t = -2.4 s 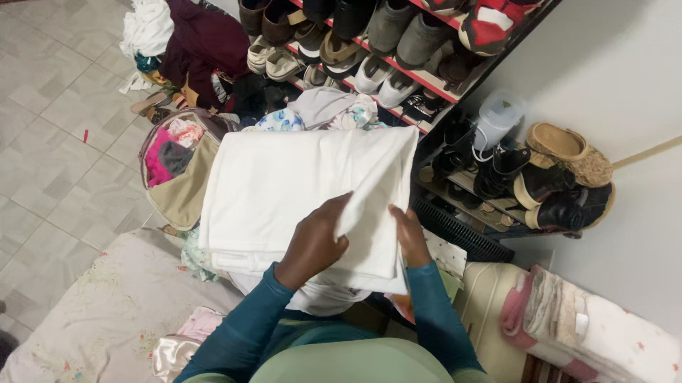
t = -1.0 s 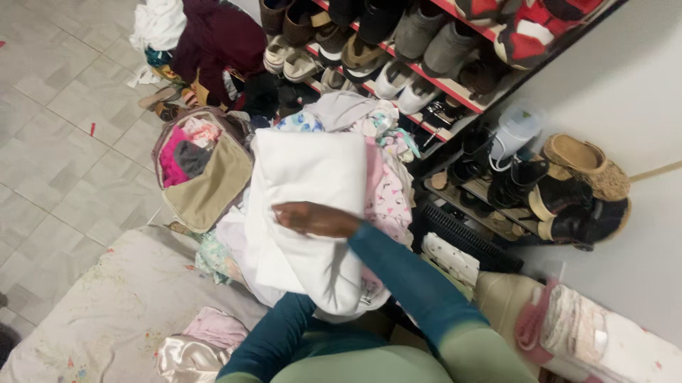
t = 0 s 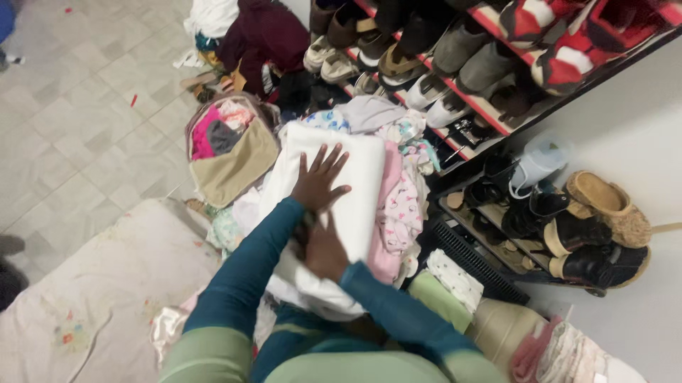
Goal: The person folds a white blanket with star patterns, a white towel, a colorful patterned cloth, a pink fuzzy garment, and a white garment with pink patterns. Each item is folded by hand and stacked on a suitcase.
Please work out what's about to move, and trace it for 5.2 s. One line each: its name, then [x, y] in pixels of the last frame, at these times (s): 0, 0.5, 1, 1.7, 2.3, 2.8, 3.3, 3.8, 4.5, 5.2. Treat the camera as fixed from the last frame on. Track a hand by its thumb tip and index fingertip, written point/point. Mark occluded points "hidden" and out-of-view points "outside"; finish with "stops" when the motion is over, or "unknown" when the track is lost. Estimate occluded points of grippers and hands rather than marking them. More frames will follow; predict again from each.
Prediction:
white towel: [325, 207] [330, 177] [339, 179] [460, 233] outside outside outside outside outside outside
stack of folded blankets with star-patterned top: [575, 360] [575, 360] [575, 360] [575, 360] [575, 360] [554, 372] outside outside outside outside
left hand: [351, 189]/[347, 153] [292, 177]/[264, 159] [267, 178]/[264, 196] [267, 192]/[267, 170] [487, 290]/[486, 254] [514, 271]/[514, 229] [505, 253]/[502, 224] [544, 261]/[534, 237] [589, 290]/[573, 287] [544, 380]/[554, 373]
right hand: [299, 250]/[303, 237] [330, 246]/[341, 224] [350, 203]/[350, 194] [371, 278]/[387, 224] [531, 382]/[525, 378] outside/[514, 375] outside outside outside outside

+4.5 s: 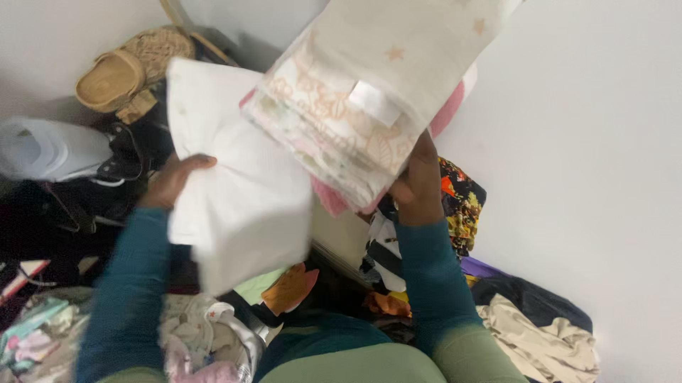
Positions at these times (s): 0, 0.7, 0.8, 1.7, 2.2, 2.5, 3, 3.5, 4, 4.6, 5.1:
white towel: [243, 176] [288, 124] [287, 126] [308, 202] stops
stack of folded blankets with star-patterned top: [373, 90] [404, 133] [404, 139] [376, 160] [330, 131] [333, 142] [323, 131] [324, 131] [316, 133] [311, 124] [316, 141]
left hand: [212, 160]/[219, 158] [341, 164]/[337, 145] [344, 172]/[340, 154] [289, 203]/[306, 197] [254, 150]/[253, 136] [288, 119]/[288, 96] [290, 93]/[284, 76] [247, 108]/[270, 97] [250, 136]/[275, 121] [261, 140]/[263, 132] [344, 187]/[320, 162]
right hand: [415, 120]/[390, 104] [435, 142]/[417, 119] [435, 151]/[419, 124] [375, 208]/[363, 192] [312, 191]/[314, 167] [315, 193]/[321, 184] [319, 153]/[329, 121] [305, 167]/[317, 115] [310, 168]/[317, 114] [296, 155]/[296, 110] [306, 148]/[302, 127]

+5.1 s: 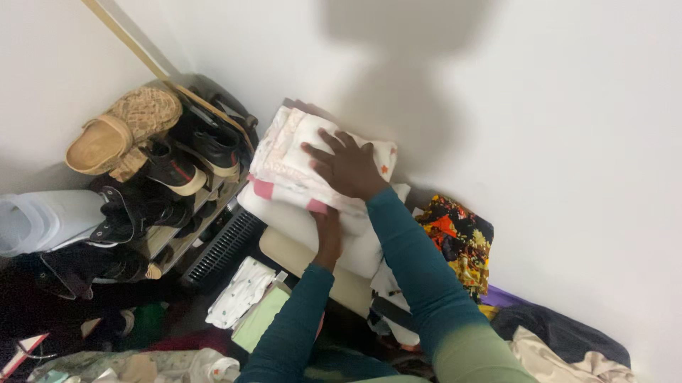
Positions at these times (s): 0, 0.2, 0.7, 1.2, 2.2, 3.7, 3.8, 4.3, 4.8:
stack of folded blankets with star-patterned top: [322, 160] [317, 156] [316, 137] stops
black, orange and yellow floral cloth: [458, 239] [458, 239] [458, 239] [458, 239] [441, 212] [487, 218] [480, 230] [385, 187] [422, 208]
folded light grey cloth: [404, 269] [404, 269] [404, 269] [404, 269] [401, 242] [422, 231] [421, 246] [360, 231] [363, 211]
left hand: [355, 202]/[329, 179] [299, 183]/[267, 174] [288, 177]/[262, 170] [348, 223]/[319, 193] [433, 231]/[406, 182] [380, 191]/[377, 177] [394, 216]/[394, 201] [349, 198]/[347, 187] [350, 189]/[348, 188]
right hand: [313, 167]/[307, 146] [319, 155]/[314, 129] [326, 155]/[323, 124] [379, 170]/[379, 150] [449, 205]/[435, 196] [483, 215]/[473, 200] [482, 225]/[472, 211] [412, 195]/[410, 185] [447, 222]/[444, 219]

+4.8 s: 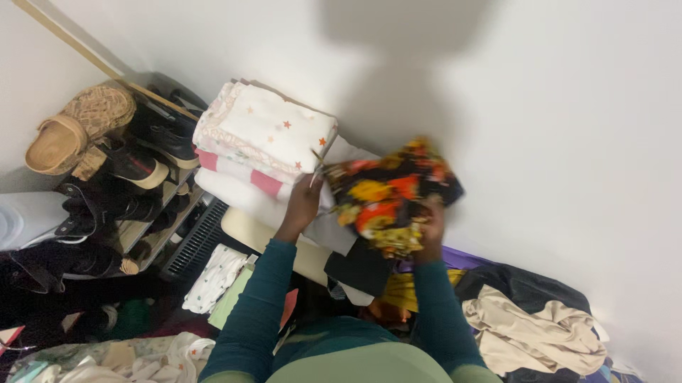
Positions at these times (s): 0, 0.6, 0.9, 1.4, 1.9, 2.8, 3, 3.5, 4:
black, orange and yellow floral cloth: [392, 197] [401, 238] [383, 247] [385, 245] [334, 187] [355, 187] [352, 182] [350, 178] [351, 187]
folded light grey cloth: [336, 202] [343, 180] [338, 180] [342, 178] [339, 235] stops
left hand: [319, 181]/[320, 179] [376, 196]/[361, 153] [359, 184]/[348, 147] [355, 199]/[333, 167] [298, 213]/[297, 201] [322, 186]/[334, 179] [313, 188]/[323, 181] [377, 206]/[372, 176] [364, 215]/[353, 183]
right hand: [422, 209]/[420, 205] [408, 228]/[404, 230] [406, 232]/[402, 238] [411, 240]/[410, 225] [373, 170]/[376, 165] [373, 176]/[388, 167] [356, 192]/[364, 168] [365, 211]/[372, 182] [378, 209]/[397, 190]

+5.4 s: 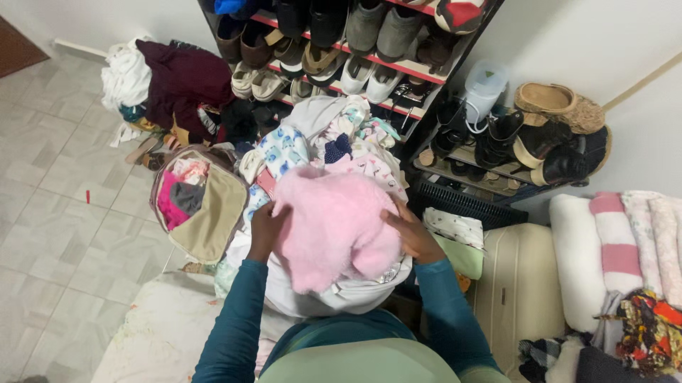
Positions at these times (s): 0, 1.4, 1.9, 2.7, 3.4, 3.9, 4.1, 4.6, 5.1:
pink fuzzy garment with bunny: [335, 226] [351, 216] [347, 216] [353, 211] stops
left hand: [288, 207]/[280, 206] [282, 251]/[269, 251] [264, 258]/[249, 247] [288, 253]/[288, 243] [294, 256]/[300, 254] [289, 260]/[292, 250] [292, 259]/[293, 252] stops
right hand: [385, 213]/[382, 196] [363, 261]/[355, 251] [322, 261]/[318, 252] [297, 254]/[295, 250] [300, 254]/[295, 251] [301, 253]/[298, 250] [299, 251]/[297, 249] [302, 246]/[302, 243] [304, 246]/[303, 245]

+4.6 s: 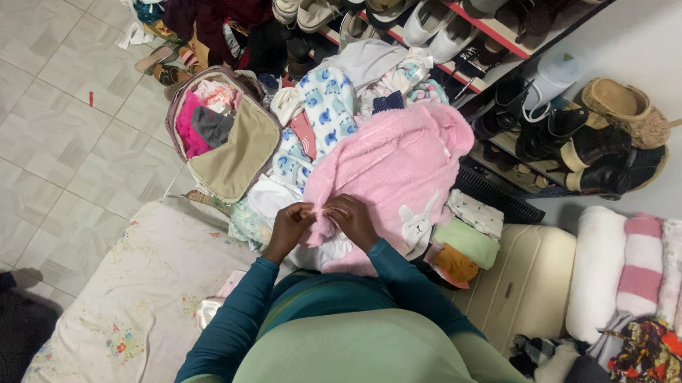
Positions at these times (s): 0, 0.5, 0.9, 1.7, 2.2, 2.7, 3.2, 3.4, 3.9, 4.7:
left hand: [315, 217]/[315, 208] [315, 220]/[316, 212] [315, 221]/[315, 212] [329, 198]/[319, 197] [336, 199]/[333, 191] [342, 207]/[343, 197] [338, 209]/[344, 203] [340, 210]/[348, 205] [342, 208]/[345, 197] [358, 202]/[360, 192]
right hand: [326, 212]/[326, 208] [326, 211]/[325, 209] [326, 212]/[325, 212] [366, 231]/[368, 223] [355, 224]/[355, 213] [343, 221]/[341, 216] [347, 213]/[353, 210] [348, 213]/[355, 212] [348, 223]/[354, 210] [371, 203]/[371, 200]

